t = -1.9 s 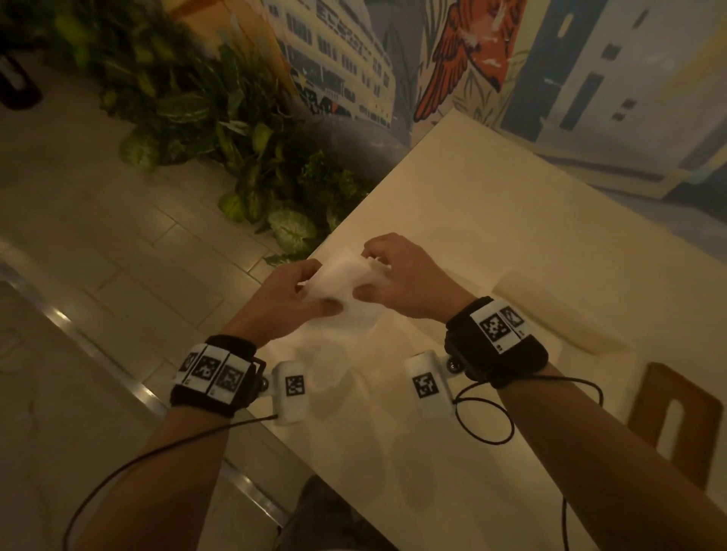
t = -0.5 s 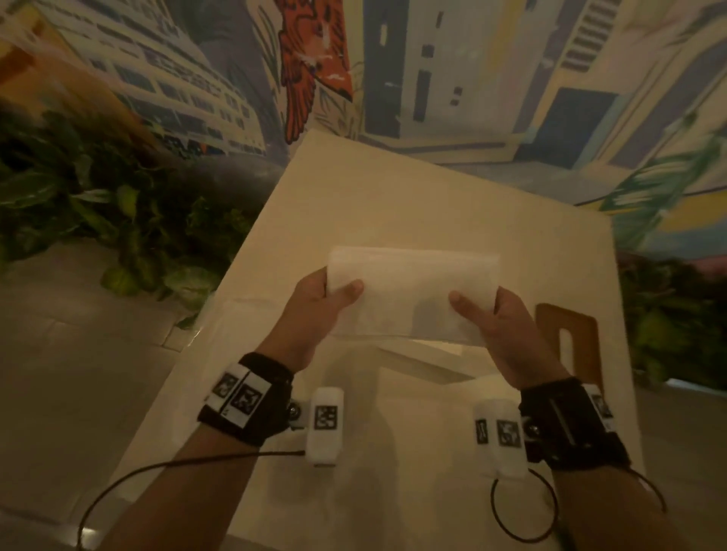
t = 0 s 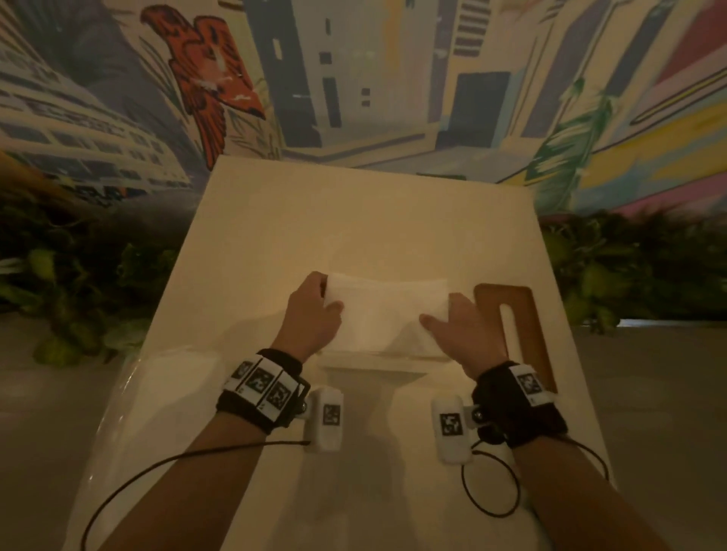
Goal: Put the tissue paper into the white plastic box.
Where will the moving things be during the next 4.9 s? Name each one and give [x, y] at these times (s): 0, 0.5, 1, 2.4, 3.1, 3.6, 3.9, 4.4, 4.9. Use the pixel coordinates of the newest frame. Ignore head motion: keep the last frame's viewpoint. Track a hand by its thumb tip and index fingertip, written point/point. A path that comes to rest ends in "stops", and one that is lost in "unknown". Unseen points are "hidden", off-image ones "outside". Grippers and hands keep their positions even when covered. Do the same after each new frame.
stack of white tissues: [386, 315] [384, 326] [374, 333] hidden hidden hidden [336, 346] stops
stack of white tissues: hidden hidden hidden [142, 453] [139, 452] [132, 420] [139, 420] [142, 416] [149, 407]
left hand: [340, 299]/[335, 284] [337, 315]/[348, 293] [348, 327]/[360, 314] [156, 515]/[150, 502] [159, 509]/[150, 503] [164, 406]/[138, 377] [148, 388]/[136, 369] [153, 399]/[162, 380] [164, 402]/[164, 371]
right hand: [423, 312]/[435, 302] [427, 333]/[427, 296] [403, 342]/[388, 322] [178, 374]/[180, 354] [164, 376]/[168, 356] [142, 396]/[143, 374] [158, 376]/[187, 343] [163, 384]/[162, 369] [176, 387]/[181, 372]

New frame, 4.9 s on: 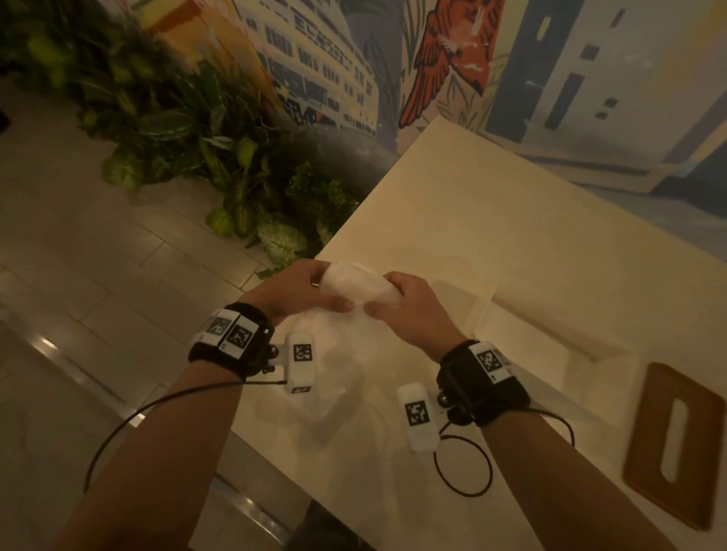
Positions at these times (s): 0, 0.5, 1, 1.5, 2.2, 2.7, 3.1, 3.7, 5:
stack of white tissues: [352, 307] [375, 327] [474, 321] [546, 334] [528, 347] [525, 352] [524, 352] [542, 344] [542, 344]
stack of white tissues: hidden hidden hidden hidden hidden hidden hidden [353, 317] [321, 341]
left hand: [356, 309]/[356, 283] [365, 343]/[369, 322] [421, 305]/[422, 302] [512, 298]/[494, 309] [509, 309]/[510, 297] [513, 338]/[527, 336] [511, 341]/[526, 333] [367, 352]/[365, 351] [326, 352]/[292, 323]
right hand: [365, 302]/[370, 291] [403, 302]/[393, 278] [539, 324]/[543, 300] [635, 350]/[629, 337] [596, 368]/[597, 346] [565, 384]/[553, 361] [561, 383]/[555, 342] [424, 296]/[420, 289] [341, 314]/[345, 307]

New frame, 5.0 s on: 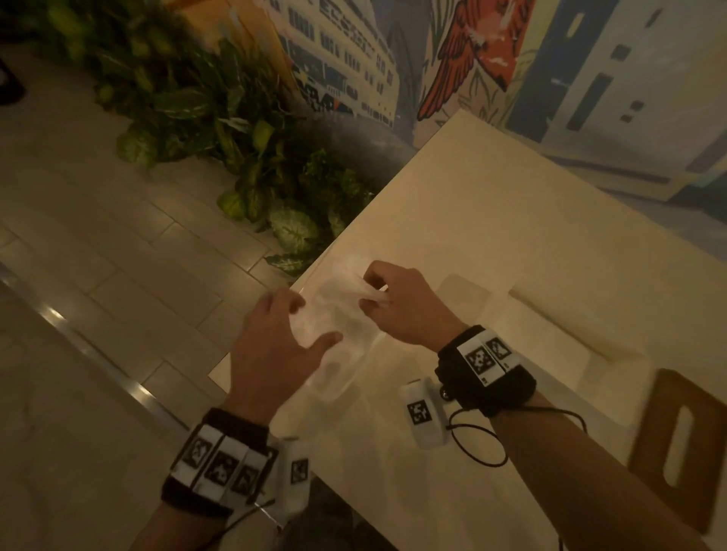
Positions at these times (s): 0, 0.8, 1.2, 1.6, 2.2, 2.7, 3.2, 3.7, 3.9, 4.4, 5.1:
stack of white tissues: [337, 324] [474, 311] [554, 336] [549, 342] [532, 348] [527, 347] [548, 339] stops
left hand: [344, 334]/[312, 304] [420, 306]/[428, 299] [526, 304]/[525, 299] [532, 319]/[534, 283] [523, 331]/[547, 330] [535, 328]/[541, 334] [468, 336]/[464, 329] [329, 371]/[331, 367] stops
right hand: [360, 299]/[364, 291] [548, 326]/[553, 296] [628, 368]/[633, 356] [616, 372]/[631, 355] [588, 383]/[581, 347] [571, 379]/[566, 348] [483, 308]/[485, 294] [379, 282]/[378, 271] [370, 284]/[377, 267] [368, 291]/[378, 264] [362, 293]/[364, 275]

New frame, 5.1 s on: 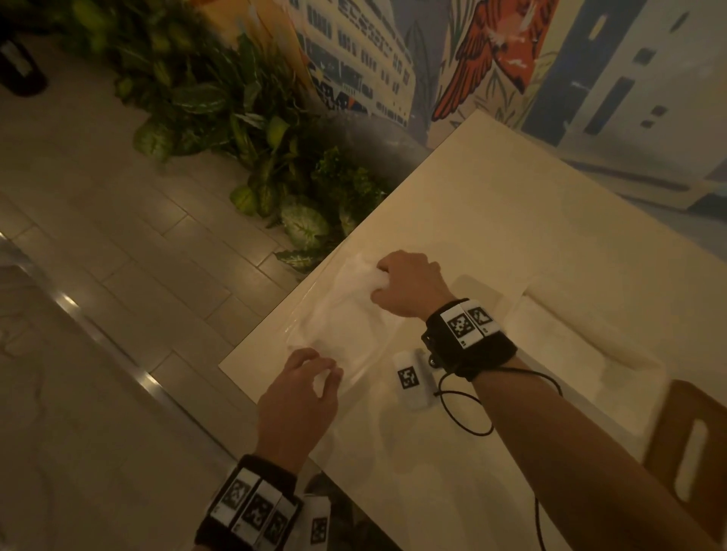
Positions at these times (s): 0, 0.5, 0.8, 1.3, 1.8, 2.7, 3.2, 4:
stack of white tissues: [346, 316] [365, 311] [476, 283] [601, 339] [596, 344] [574, 357] [562, 355] [569, 346]
left hand: [342, 370]/[338, 363] [350, 318]/[321, 301] [393, 276]/[374, 256] [540, 333]/[528, 310] [566, 303]/[561, 301] [552, 333]/[569, 326] [530, 338]/[552, 328] [351, 366]/[346, 355]
right hand: [374, 290]/[376, 272] [394, 284]/[396, 268] [510, 274]/[517, 257] [669, 349]/[686, 330] [653, 365]/[656, 360] [590, 395]/[588, 356] [581, 394]/[578, 353] [413, 283]/[409, 263]

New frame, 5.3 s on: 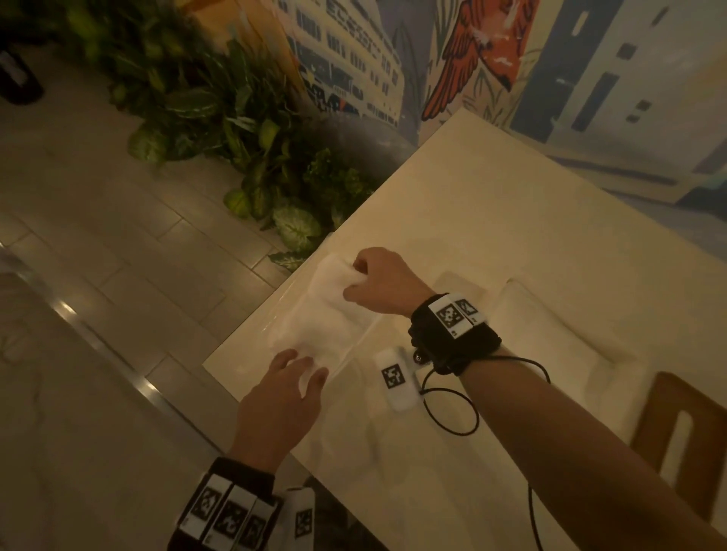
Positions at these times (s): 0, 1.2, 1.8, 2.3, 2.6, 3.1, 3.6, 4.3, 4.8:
stack of white tissues: [324, 312] [498, 297] [570, 360] [570, 349] [579, 355] [548, 352] [556, 355] [555, 345] [555, 345]
left hand: [325, 368]/[316, 355] [399, 261]/[437, 278] [526, 324]/[525, 311] [542, 303]/[535, 283] [545, 309]/[539, 272] [518, 331]/[541, 328] [527, 332]/[544, 323] [326, 362]/[322, 349] [316, 372]/[312, 370]
right hand: [346, 290]/[356, 276] [554, 295]/[569, 254] [642, 375]/[630, 366] [611, 366]/[637, 370] [622, 381]/[665, 361] [571, 388]/[561, 349] [572, 392]/[568, 350] [376, 287]/[377, 275] [350, 283]/[356, 269]

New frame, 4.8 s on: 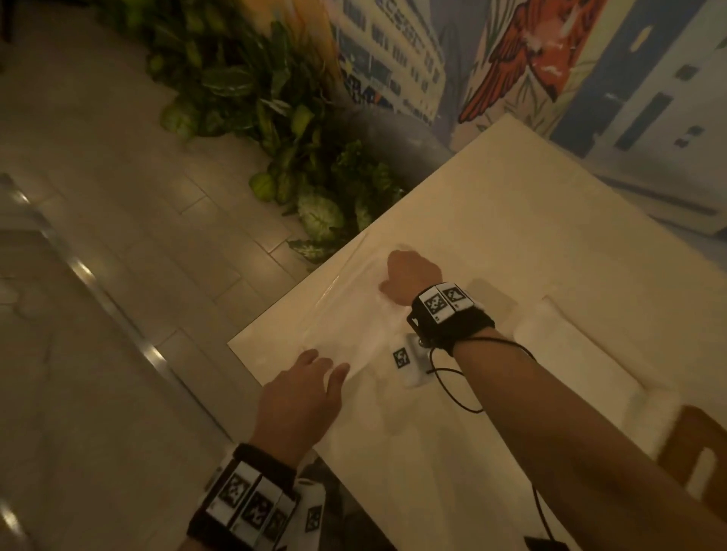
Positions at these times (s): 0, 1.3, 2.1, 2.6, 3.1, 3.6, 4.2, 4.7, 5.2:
stack of white tissues: [354, 316] [388, 288] [416, 309] [440, 305] [519, 332] [642, 380] [673, 385] [639, 386] [612, 370]
left hand: [345, 364]/[338, 362] [374, 337]/[385, 256] [427, 294]/[441, 267] [443, 282]/[453, 281] [508, 297]/[492, 305] [532, 370]/[615, 361] [582, 323]/[594, 341] [595, 345]/[579, 337] [582, 334]/[567, 311]
right hand: [383, 280]/[390, 266] [393, 320]/[398, 298] [415, 342]/[416, 326] [462, 324]/[480, 312] [573, 333]/[589, 332] [721, 398]/[705, 378] outside/[721, 393] [686, 422]/[694, 407] [656, 400]/[691, 392]

